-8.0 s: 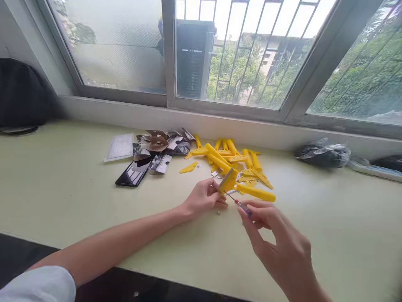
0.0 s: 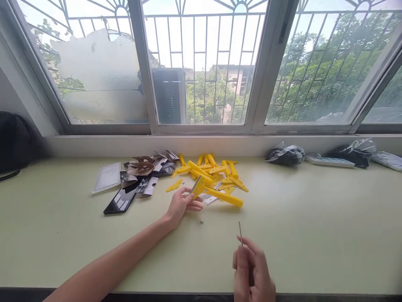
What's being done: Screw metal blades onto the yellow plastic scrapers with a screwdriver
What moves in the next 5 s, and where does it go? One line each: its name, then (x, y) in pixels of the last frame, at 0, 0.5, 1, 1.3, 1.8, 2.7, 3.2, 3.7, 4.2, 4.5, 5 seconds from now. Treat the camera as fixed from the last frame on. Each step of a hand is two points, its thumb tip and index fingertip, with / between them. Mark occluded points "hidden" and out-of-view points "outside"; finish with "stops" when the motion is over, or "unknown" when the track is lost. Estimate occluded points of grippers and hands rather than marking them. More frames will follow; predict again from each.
yellow scraper with blade: (214, 193) (216, 196) (215, 197) (218, 193) (227, 209) (241, 229) (241, 234) (243, 236) stops
small screwdriver: (241, 238) (242, 239) (239, 239) (239, 239) (241, 240) (266, 242) (270, 243) (275, 249) (275, 251) (275, 252) (275, 256)
left hand: (196, 193)/(194, 193) (194, 198)/(196, 192) (196, 196)/(196, 192) (203, 199)/(199, 193) (211, 217)/(201, 219) (227, 250)/(212, 244) (230, 260)/(218, 249) (228, 253)/(220, 251) (228, 255)/(215, 253) (228, 253)/(215, 253) (227, 251)/(215, 252)
right hand: (241, 249)/(238, 240) (243, 249)/(238, 241) (241, 250)/(236, 241) (241, 251)/(236, 242) (241, 252)/(237, 243) (236, 244)/(242, 256) (235, 246)/(244, 234) (236, 248)/(247, 238) (235, 250)/(246, 240) stops

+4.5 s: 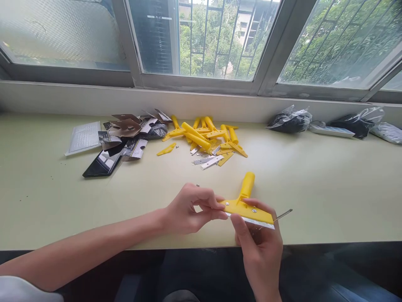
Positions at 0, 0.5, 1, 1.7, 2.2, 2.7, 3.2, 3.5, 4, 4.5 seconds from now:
yellow scraper with blade: (244, 201) (245, 202) (242, 199) (227, 169) (233, 178) (232, 176) (238, 166) (242, 165) (241, 167) (239, 171)
small screwdriver: (281, 216) (281, 221) (265, 221) (227, 200) (221, 199) (220, 201) (226, 203) (222, 203) (227, 197) (229, 199)
left hand: (227, 218)/(213, 218) (227, 216)/(213, 217) (223, 217)/(230, 205) (209, 171)/(203, 170) (212, 179)/(210, 177) (210, 181)/(212, 181) (209, 182)/(209, 182) (210, 178)/(210, 176) (212, 182)/(213, 179) (213, 174)/(207, 171)
right hand: (235, 214)/(246, 204) (234, 213)/(245, 205) (230, 211)/(239, 197) (228, 213)/(227, 198) (225, 215)/(223, 199) (222, 217)/(220, 203) (237, 208)/(225, 203) (230, 204)/(217, 207) (228, 202)/(220, 207) (235, 203)/(223, 211)

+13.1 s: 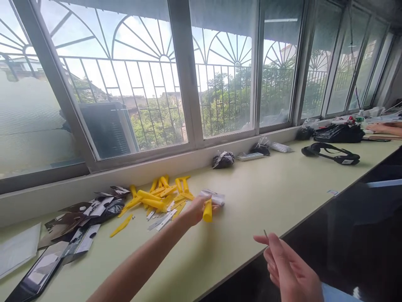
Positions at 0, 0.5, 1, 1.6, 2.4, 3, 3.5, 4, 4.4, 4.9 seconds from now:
small screwdriver: (266, 237) (229, 232) (202, 234) (204, 233) (207, 236) (227, 229) (222, 228) (212, 239) (206, 250) (195, 268)
yellow plastic scraper handle: hidden hidden (151, 201) (124, 202) (203, 261) (225, 266) (224, 269) (221, 275) (217, 279) (208, 293)
yellow plastic scraper handle: (151, 199) (151, 199) (158, 203) (147, 199) (141, 223) stops
metal scraper blade: hidden hidden hidden hidden (169, 220) (169, 220) (170, 214) (173, 212) (182, 239) (189, 252)
right hand: (268, 238)/(258, 239) (227, 242)/(219, 240) (202, 242)/(197, 238) (203, 239)/(199, 254) (203, 240)/(196, 253) (218, 233)/(213, 239) (216, 234)/(209, 240) (211, 241)/(205, 242) (209, 254)/(204, 255) (198, 271)/(197, 282)

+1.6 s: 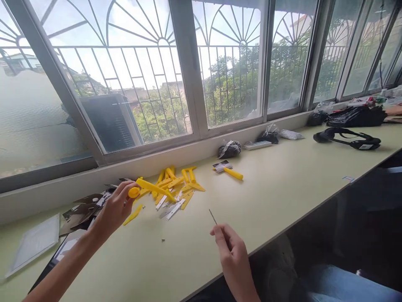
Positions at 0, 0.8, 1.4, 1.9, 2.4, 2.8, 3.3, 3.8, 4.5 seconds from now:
small screwdriver: (215, 221) (218, 223) (238, 216) (232, 215) (223, 225) (217, 236) (207, 253) (208, 251) (207, 262)
yellow plastic scraper handle: (134, 192) (215, 247) (238, 251) (236, 254) (234, 259) (230, 262) (222, 276) (221, 273) (219, 265)
yellow plastic scraper handle: (155, 189) (152, 211) stops
metal scraper blade: hidden (178, 208) (178, 208) (179, 203) (182, 201) (193, 226) (201, 238) (203, 237) (203, 249)
left hand: (137, 194)/(140, 188) (227, 294)/(239, 290) (180, 210)/(178, 201) (179, 208)/(180, 209) (179, 208)/(178, 207) (195, 222)/(193, 222) (203, 233)/(200, 241) (200, 239)/(202, 243) (197, 253)/(202, 256)
right hand: (215, 226)/(211, 240) (214, 227)/(208, 239) (230, 221)/(223, 226) (227, 222)/(220, 227) (223, 228)/(216, 229) (221, 240)/(215, 241) (211, 255)/(210, 265) (211, 258)/(206, 257) (209, 265)/(200, 259)

